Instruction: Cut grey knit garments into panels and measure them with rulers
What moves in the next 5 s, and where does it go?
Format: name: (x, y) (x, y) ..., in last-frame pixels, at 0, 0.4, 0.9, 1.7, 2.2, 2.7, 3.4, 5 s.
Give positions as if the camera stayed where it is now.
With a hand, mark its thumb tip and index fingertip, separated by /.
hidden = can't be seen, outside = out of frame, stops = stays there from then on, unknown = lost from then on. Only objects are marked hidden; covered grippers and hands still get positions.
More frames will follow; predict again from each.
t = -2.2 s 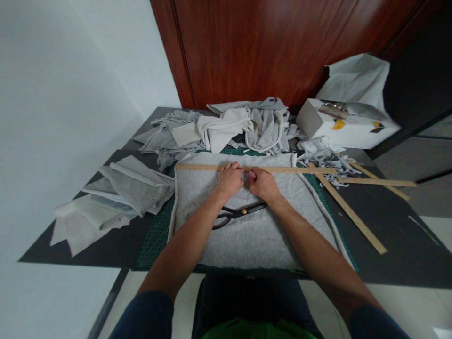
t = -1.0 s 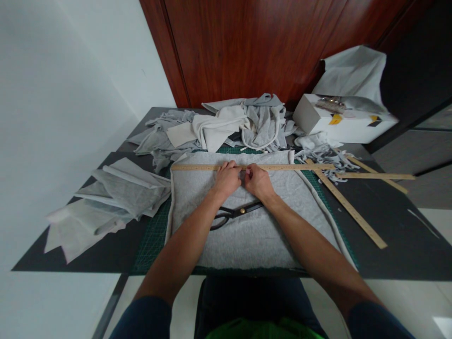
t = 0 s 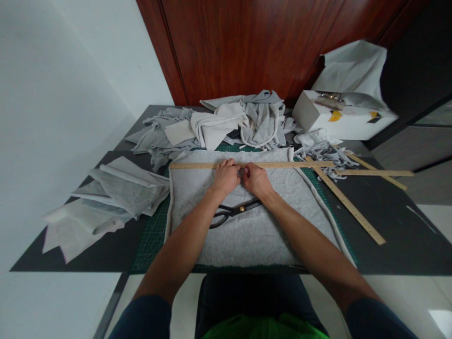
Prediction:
long wooden ruler: (246, 165) (246, 165) (246, 165) (244, 165) (245, 165) (248, 165) (249, 165) (255, 165)
pink tailor's chalk: (246, 170) (246, 171) (246, 170) (247, 170) (247, 171) (251, 169) (257, 163) hidden
left hand: (234, 175)/(242, 172) (235, 175)/(242, 171) (235, 175)/(242, 171) (235, 175)/(242, 171) (235, 175)/(241, 171) (235, 175)/(242, 169) (235, 175)/(242, 169) (235, 190)/(237, 194)
right hand: (246, 172)/(242, 171) (246, 171)/(242, 170) (246, 171)/(242, 172) (247, 170)/(243, 170) (246, 171)/(243, 171) (251, 170)/(248, 168) (256, 164)/(254, 162) (269, 168)/(263, 166)

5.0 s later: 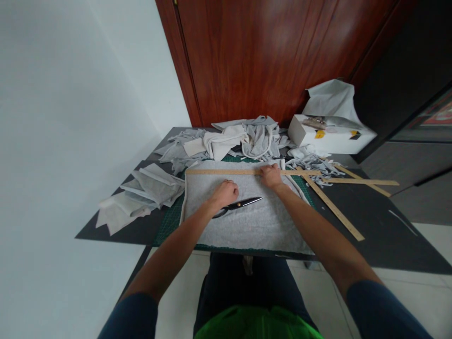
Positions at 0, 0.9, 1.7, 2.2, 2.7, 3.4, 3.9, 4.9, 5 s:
long wooden ruler: (253, 172) (252, 201) (232, 220) (232, 219) (233, 230) (234, 248) (242, 252) (240, 242) (239, 241)
black tailor's scissors: (235, 205) (235, 205) (238, 204) (247, 191) (270, 187) (267, 188) stops
left hand: (234, 190)/(236, 195) (244, 180)/(242, 180) (235, 192)/(233, 189) (231, 189)/(228, 185) unknown
right hand: (264, 175)/(260, 174) (245, 194)/(249, 195) (243, 207)/(237, 204) (259, 195)/(255, 192) (276, 195)/(278, 193) (272, 197)/(272, 194) (271, 198)/(272, 194) (270, 196)/(271, 192) (269, 197)/(267, 191)

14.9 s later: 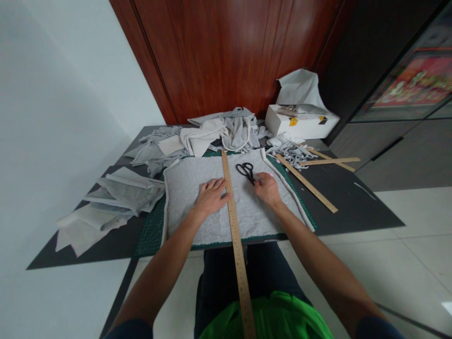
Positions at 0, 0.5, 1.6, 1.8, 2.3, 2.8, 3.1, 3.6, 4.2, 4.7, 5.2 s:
pink tailor's chalk: (269, 174) (269, 173) (236, 159) (231, 158) (229, 156) (228, 154) (229, 159) (229, 157) (227, 156) (229, 161) (229, 163)
right hand: (259, 182)/(254, 175) (268, 174)/(269, 175) (234, 160)/(236, 159) (231, 158)/(231, 159) (231, 156)/(230, 157) (230, 154)/(229, 156) (230, 157)/(229, 157) (230, 158)/(230, 158) (229, 158)/(229, 158) (230, 162)/(230, 163) (231, 163)/(230, 164)

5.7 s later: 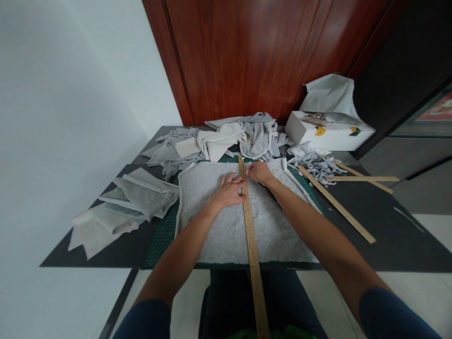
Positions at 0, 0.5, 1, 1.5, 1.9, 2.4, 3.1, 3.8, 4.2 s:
long wooden ruler: (252, 248) (253, 249) (253, 252) (254, 252) (254, 254) (255, 254) (255, 257) (256, 262) (256, 261)
pink tailor's chalk: (248, 172) (248, 177) (250, 182) (250, 180) (250, 184) (254, 193) (254, 198) (257, 213) (256, 207)
left hand: (245, 198)/(248, 185) (248, 205)/(248, 182) (250, 208)/(248, 183) (249, 207)/(248, 191) (251, 214)/(250, 194) (250, 216)/(250, 193) (252, 222)/(253, 200) (253, 225)/(252, 214) (255, 238)/(252, 219)
right hand: (249, 172)/(249, 172) (249, 177)/(249, 176) (251, 184)/(250, 183) (251, 180)/(251, 179) (251, 182)/(250, 182) (253, 194)/(252, 193) (254, 199)/(253, 198) (257, 214)/(255, 213) (257, 209)/(255, 208)

